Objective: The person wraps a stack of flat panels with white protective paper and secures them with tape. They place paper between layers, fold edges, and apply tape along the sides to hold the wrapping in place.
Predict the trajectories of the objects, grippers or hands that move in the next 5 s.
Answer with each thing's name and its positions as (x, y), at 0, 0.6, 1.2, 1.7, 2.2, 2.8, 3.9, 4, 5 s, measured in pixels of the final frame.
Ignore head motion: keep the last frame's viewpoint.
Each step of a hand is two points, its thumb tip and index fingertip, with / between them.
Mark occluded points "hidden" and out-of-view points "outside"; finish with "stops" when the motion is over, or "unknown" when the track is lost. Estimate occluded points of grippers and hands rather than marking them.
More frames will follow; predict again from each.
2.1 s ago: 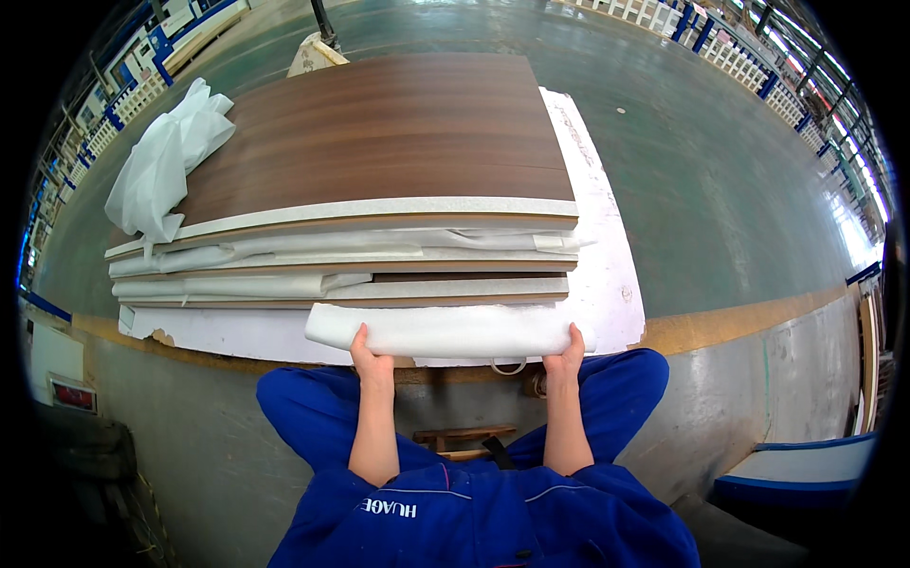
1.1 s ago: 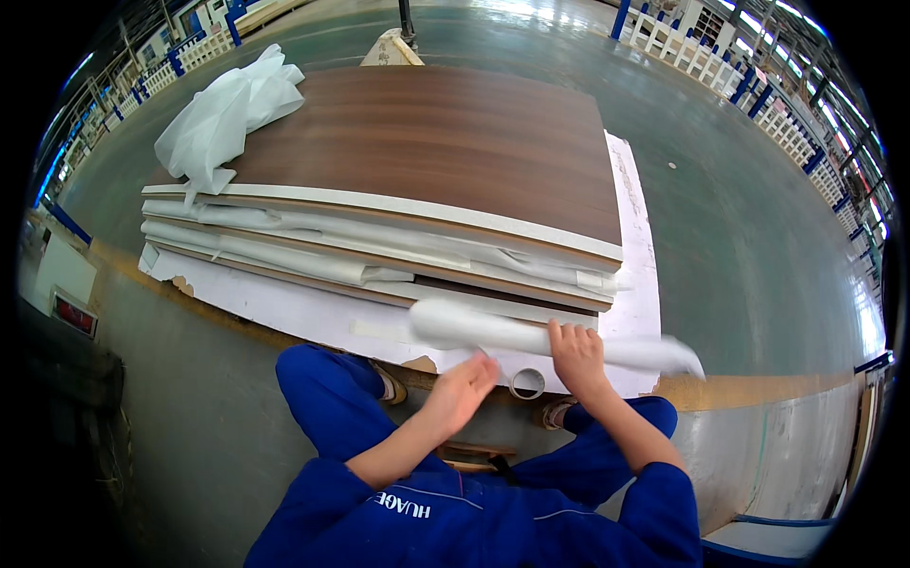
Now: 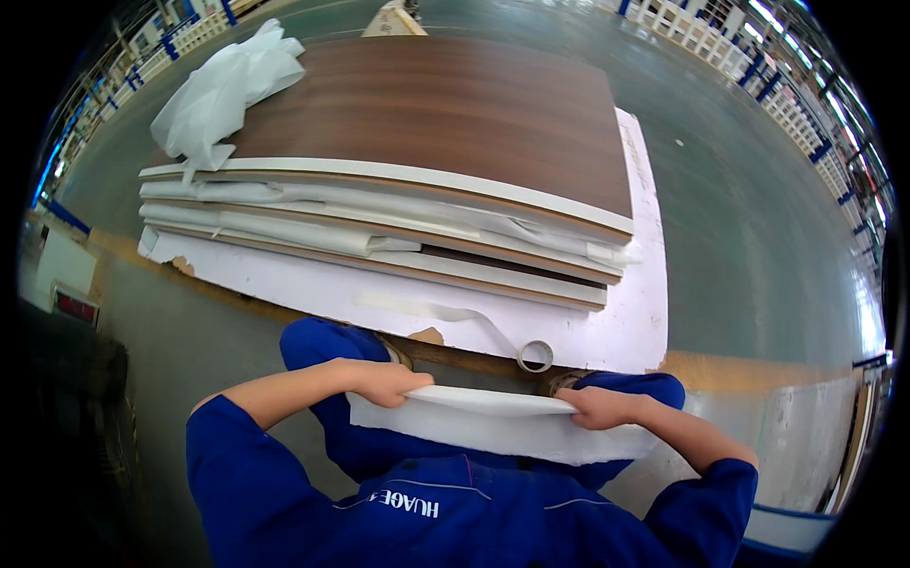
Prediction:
rolled white protective sheet: (498, 417) (510, 406) (502, 400) (519, 349) (514, 280) (523, 284) (523, 284) (524, 284) (490, 277)
left hand: (404, 396)/(429, 392) (425, 395)/(432, 374) (418, 397)/(430, 391) (444, 343)/(429, 329) (452, 272)/(449, 265) (466, 270)/(472, 264) (447, 267)/(451, 258) (446, 267)/(450, 258) (407, 251)/(408, 257)
right hand: (574, 419)/(559, 404) (554, 411)/(557, 390) (563, 412)/(543, 392) (556, 358)/(563, 344) (555, 290)/(552, 280) (569, 295)/(566, 285) (591, 300)/(593, 294) (591, 299)/(593, 294) (554, 291)/(547, 294)

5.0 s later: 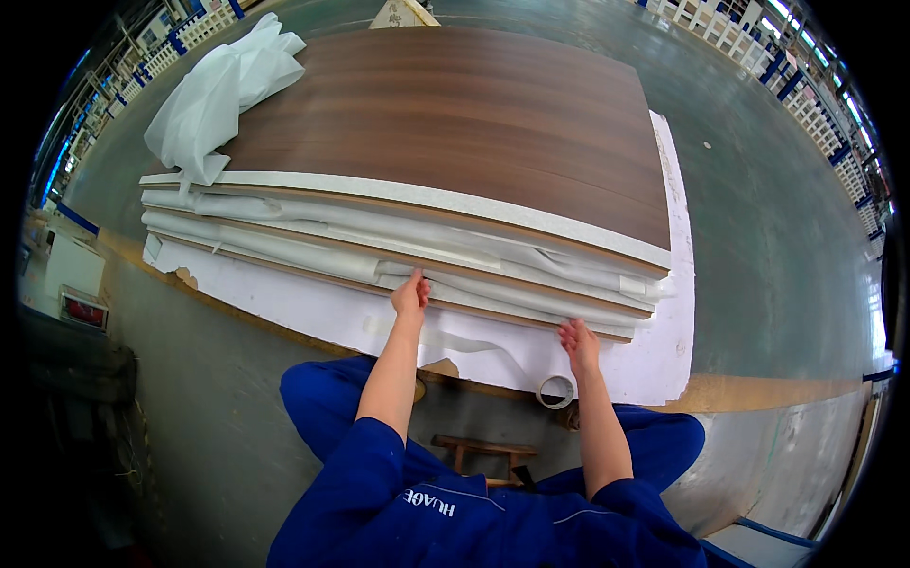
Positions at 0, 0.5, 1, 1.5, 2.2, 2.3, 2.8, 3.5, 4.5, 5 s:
roll of masking tape: (555, 392) (555, 392) (551, 389) (558, 388) (624, 361) (654, 360) (666, 346) stops
left hand: (418, 272)/(419, 279) (426, 272)/(427, 279) (404, 321)/(397, 317) (374, 323)/(364, 314) (370, 295)/(365, 294) (371, 292)/(366, 291) (371, 280)/(365, 278) (382, 273)/(376, 275) stops
right hand: (578, 319)/(569, 321) (555, 302)/(547, 308) (543, 383)/(556, 378) (552, 406)/(559, 396) (626, 380)/(641, 375) (649, 378)/(664, 374) (654, 344)/(666, 353) stops

